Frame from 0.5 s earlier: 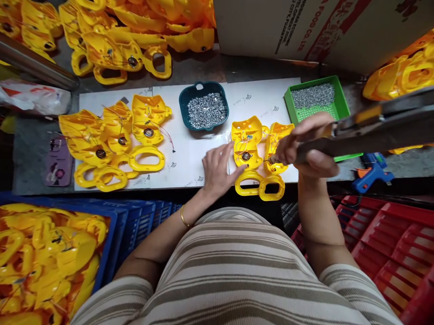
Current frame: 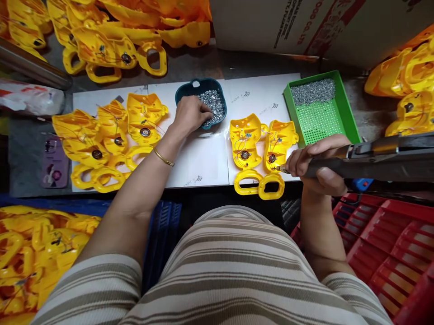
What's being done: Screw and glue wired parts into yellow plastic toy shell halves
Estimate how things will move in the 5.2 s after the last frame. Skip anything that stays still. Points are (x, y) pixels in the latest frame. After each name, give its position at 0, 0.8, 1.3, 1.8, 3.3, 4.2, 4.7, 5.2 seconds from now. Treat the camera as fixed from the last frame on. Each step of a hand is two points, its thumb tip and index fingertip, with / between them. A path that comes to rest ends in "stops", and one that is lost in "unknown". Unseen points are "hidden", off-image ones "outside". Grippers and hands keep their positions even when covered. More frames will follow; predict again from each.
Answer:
grey electric screwdriver: (370, 162) (375, 170) (373, 169) (365, 179) (355, 175) (301, 135) (292, 132) (283, 129)
left hand: (212, 116)/(212, 113) (212, 113)/(211, 110) (235, 150)/(237, 149) (249, 178)/(253, 176) (250, 182)/(254, 182) (247, 171)/(233, 150) (246, 167)/(237, 153) (245, 167)/(238, 155)
right hand: (318, 174)/(317, 154) (312, 178)/(312, 159) (313, 176)/(312, 157) (303, 188)/(299, 165) (284, 189)/(277, 169) (254, 152)/(253, 135) unknown

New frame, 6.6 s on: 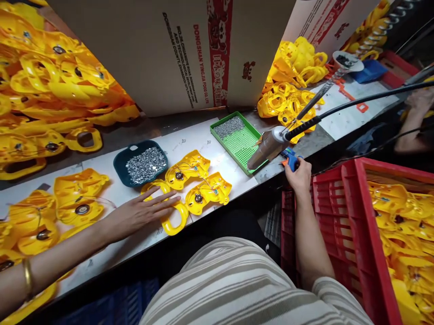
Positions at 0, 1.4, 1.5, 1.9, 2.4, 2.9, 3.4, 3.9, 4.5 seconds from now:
blue hot glue gun: (290, 158) (263, 182) (268, 185) (264, 204) (261, 197) (258, 196) stops
left hand: (156, 210)/(180, 210) (231, 200)/(215, 173) (230, 199)/(215, 173) (231, 200)/(216, 174) (227, 204)/(217, 177) stops
right hand: (287, 165)/(296, 157) (255, 201)/(249, 190) (257, 207)/(246, 193) (258, 211)/(257, 200) (258, 211)/(251, 208) (255, 207)/(251, 209) (254, 207)/(250, 211) (254, 207)/(255, 214) (254, 208)/(258, 216)

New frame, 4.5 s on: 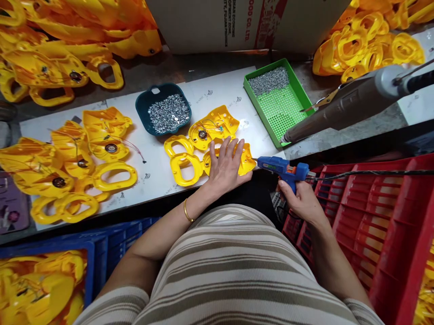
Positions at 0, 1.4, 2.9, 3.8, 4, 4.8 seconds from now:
blue hot glue gun: (281, 170) (262, 133) (269, 143) (326, 142) (342, 146) (336, 132)
left hand: (249, 171)/(244, 142) (238, 137)/(223, 108) (238, 138)/(222, 108) (236, 134)/(219, 105) stops
right hand: (278, 183)/(279, 192) (257, 141)/(252, 147) (264, 155)/(263, 155) (323, 156)/(332, 145) (334, 152)/(329, 151) (334, 146)/(339, 143)

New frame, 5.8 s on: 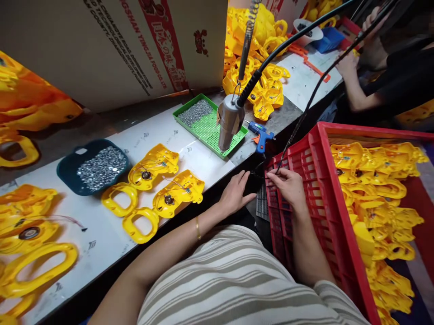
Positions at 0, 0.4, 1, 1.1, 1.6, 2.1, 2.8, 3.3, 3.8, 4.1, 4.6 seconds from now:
black power cord: (279, 165) (261, 164) (260, 177) (260, 171) (252, 172) (247, 173) (258, 211) (277, 178) (282, 151) hidden hidden
left hand: (253, 193)/(250, 173) (252, 176)/(255, 176) (248, 180)/(247, 178) (247, 180)/(247, 180) (243, 180)/(245, 179) (249, 176)/(248, 179) (261, 198)/(263, 193) (263, 203)/(265, 194) (231, 221)/(237, 218) (165, 221)/(162, 212) (183, 208)/(161, 191)
right hand: (268, 172)/(268, 174) (268, 167)/(265, 167) (255, 162)/(253, 165) (257, 162)/(255, 165) (269, 158)/(265, 163) (266, 164)/(263, 163) (270, 164)/(269, 163) (282, 177)/(275, 176) (240, 196)/(240, 196) (221, 192)/(219, 194) (251, 212)/(252, 214)

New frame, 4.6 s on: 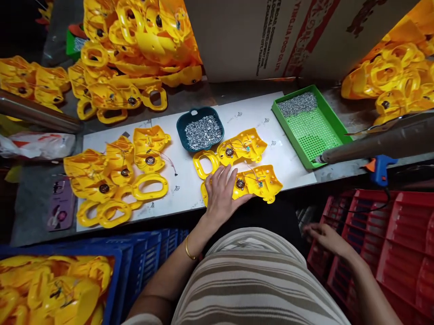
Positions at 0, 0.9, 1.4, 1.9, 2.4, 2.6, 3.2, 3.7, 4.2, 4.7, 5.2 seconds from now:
left hand: (250, 195)/(237, 170) (253, 220)/(246, 237) (359, 246)/(339, 235) (313, 226)/(307, 221) (302, 236)/(303, 229) (248, 197)/(250, 190) (254, 181)/(256, 171) (268, 179)/(270, 178) (267, 174)/(266, 175) (271, 174)/(268, 175) (270, 181)/(269, 182)
right hand: (305, 233)/(305, 237) (298, 223)/(283, 215) (304, 242)/(304, 240) (387, 254)/(379, 236) (319, 208)/(312, 200) (271, 173)/(266, 169) (267, 171)/(267, 170) (277, 171)/(273, 171) (287, 167)/(279, 161) (282, 172)/(269, 169) (276, 177)/(264, 176)

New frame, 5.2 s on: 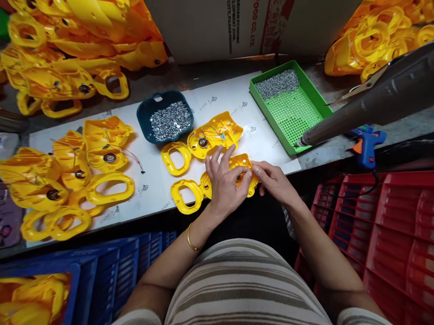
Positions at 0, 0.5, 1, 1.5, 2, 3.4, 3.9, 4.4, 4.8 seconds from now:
yellow toy shell half: (217, 181) (215, 189) (216, 192) (209, 187) (204, 187) (200, 186) stops
left hand: (249, 172)/(248, 174) (241, 179)/(243, 177) (243, 179)/(242, 177) (236, 177)/(236, 174) (231, 175)/(228, 172) (215, 132)/(219, 126) (231, 130)/(234, 129) (234, 127)/(235, 128) (237, 130)/(234, 136)
right hand: (252, 167)/(243, 167) (244, 173)/(241, 172) (243, 175)/(241, 176) (234, 172)/(234, 172) (226, 145)/(231, 144) (222, 131)/(226, 132) (231, 121)/(232, 122) (238, 115)/(237, 121) (242, 126)/(237, 128)

